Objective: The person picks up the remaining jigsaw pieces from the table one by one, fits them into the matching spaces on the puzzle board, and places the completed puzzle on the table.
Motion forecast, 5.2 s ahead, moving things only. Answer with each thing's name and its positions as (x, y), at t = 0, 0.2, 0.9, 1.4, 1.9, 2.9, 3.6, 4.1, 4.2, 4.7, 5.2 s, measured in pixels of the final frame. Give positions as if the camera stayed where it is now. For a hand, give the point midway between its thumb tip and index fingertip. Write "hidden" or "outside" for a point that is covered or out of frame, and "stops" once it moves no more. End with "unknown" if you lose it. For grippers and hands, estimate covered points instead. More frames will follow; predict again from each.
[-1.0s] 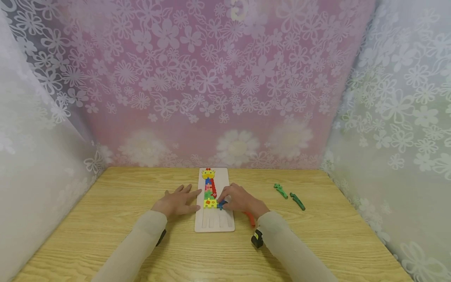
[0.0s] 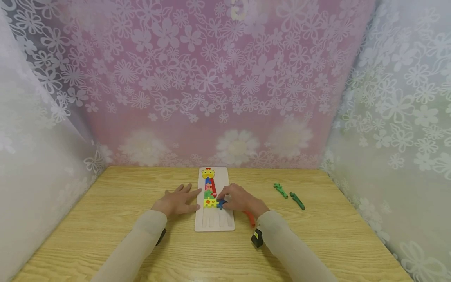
pink jigsaw leg piece: hidden hidden hidden hidden (245, 198) (250, 200) (253, 201) (253, 201) stops
right hand: (224, 203) (224, 203) (224, 204) (236, 191) (247, 194) (256, 200) (259, 201) (257, 201) (258, 201) (260, 206) (258, 202)

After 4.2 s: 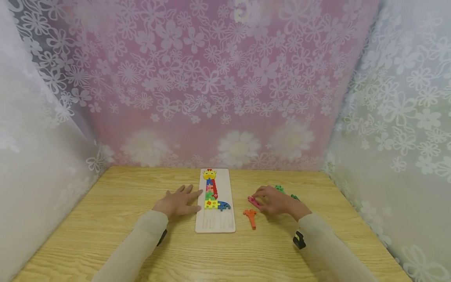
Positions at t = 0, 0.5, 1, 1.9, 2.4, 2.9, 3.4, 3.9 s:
pink jigsaw leg piece: (255, 202) (258, 205) (258, 204) (244, 205) (236, 206) (230, 207) (226, 210) (220, 213)
right hand: (259, 202) (261, 207) (259, 203) (246, 203) (238, 204) (232, 207) (228, 209) (222, 210)

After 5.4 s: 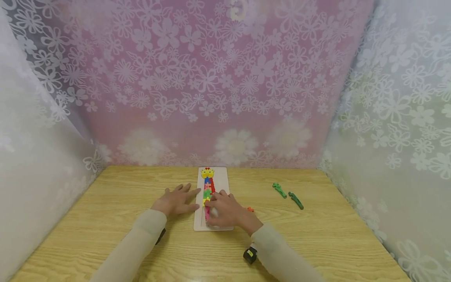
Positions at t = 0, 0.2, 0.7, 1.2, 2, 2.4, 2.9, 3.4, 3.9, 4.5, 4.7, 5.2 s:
right hand: (210, 214) (210, 214) (209, 215) (206, 216) (206, 216) (206, 216) (206, 216) (207, 217) (224, 207) (249, 204) (257, 199) (283, 196)

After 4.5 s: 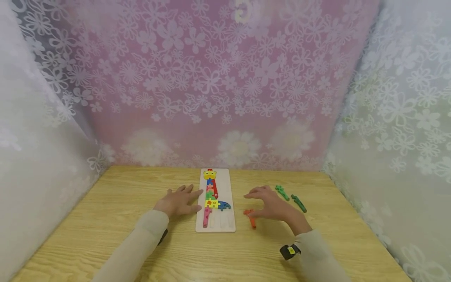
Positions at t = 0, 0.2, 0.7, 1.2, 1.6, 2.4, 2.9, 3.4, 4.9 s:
light green jigsaw leg piece: (282, 192) (282, 192) (282, 192) (282, 192) (282, 192) (283, 194) (283, 197) (279, 198) (253, 199)
right hand: (251, 205) (260, 201) (285, 198) (297, 204) (292, 198) (286, 196) (284, 197) (279, 197) (253, 201)

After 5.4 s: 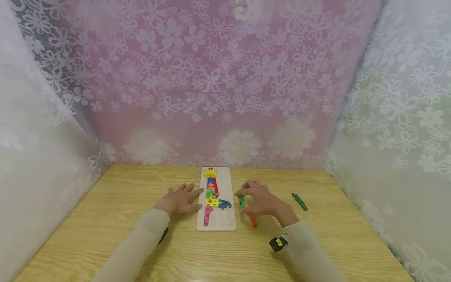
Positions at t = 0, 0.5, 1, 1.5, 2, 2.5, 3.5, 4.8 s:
light green jigsaw leg piece: (242, 201) (234, 205) (229, 207) (227, 209) (222, 212) (218, 213) (214, 216) (213, 215)
right hand: (242, 203) (234, 207) (230, 209) (228, 210) (223, 213) (220, 215) (216, 219) (215, 217)

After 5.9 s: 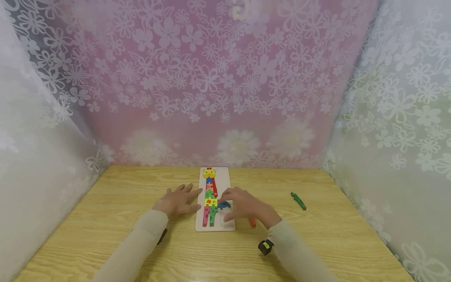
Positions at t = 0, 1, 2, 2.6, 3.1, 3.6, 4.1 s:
orange jigsaw leg piece: (252, 222) (251, 216) (245, 215) (238, 213) (237, 213) (231, 213) (226, 214)
right hand: (225, 212) (254, 218) (248, 218) (242, 215) (240, 216) (233, 215) (228, 216)

